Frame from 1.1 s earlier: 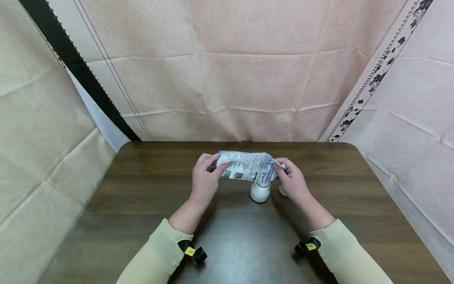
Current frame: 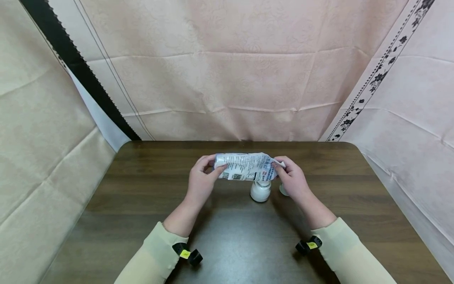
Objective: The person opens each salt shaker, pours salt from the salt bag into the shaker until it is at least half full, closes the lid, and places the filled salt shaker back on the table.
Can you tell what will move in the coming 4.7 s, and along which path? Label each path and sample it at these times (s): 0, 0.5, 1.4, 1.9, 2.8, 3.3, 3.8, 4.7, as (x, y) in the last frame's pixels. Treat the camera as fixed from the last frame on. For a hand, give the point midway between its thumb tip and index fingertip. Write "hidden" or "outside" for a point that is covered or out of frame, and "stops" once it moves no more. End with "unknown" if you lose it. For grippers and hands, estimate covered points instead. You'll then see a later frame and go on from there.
white printed salt bag: (248, 166) (248, 165) (247, 166) (242, 168) (239, 170) (238, 172) (236, 173) (226, 176)
left hand: (223, 161) (224, 159) (222, 161) (217, 164) (214, 172) (219, 177) (223, 180) (220, 183)
right hand: (270, 163) (271, 163) (270, 163) (265, 163) (258, 160) (251, 157) (242, 158) (218, 162)

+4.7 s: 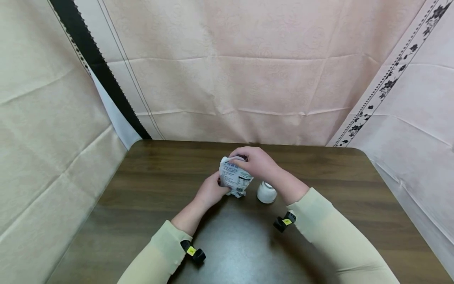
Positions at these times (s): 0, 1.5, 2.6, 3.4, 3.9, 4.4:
left hand: (228, 182) (221, 182) (242, 200) (262, 195) (267, 186) (270, 185)
right hand: (228, 161) (237, 160) (294, 178) (290, 186) stops

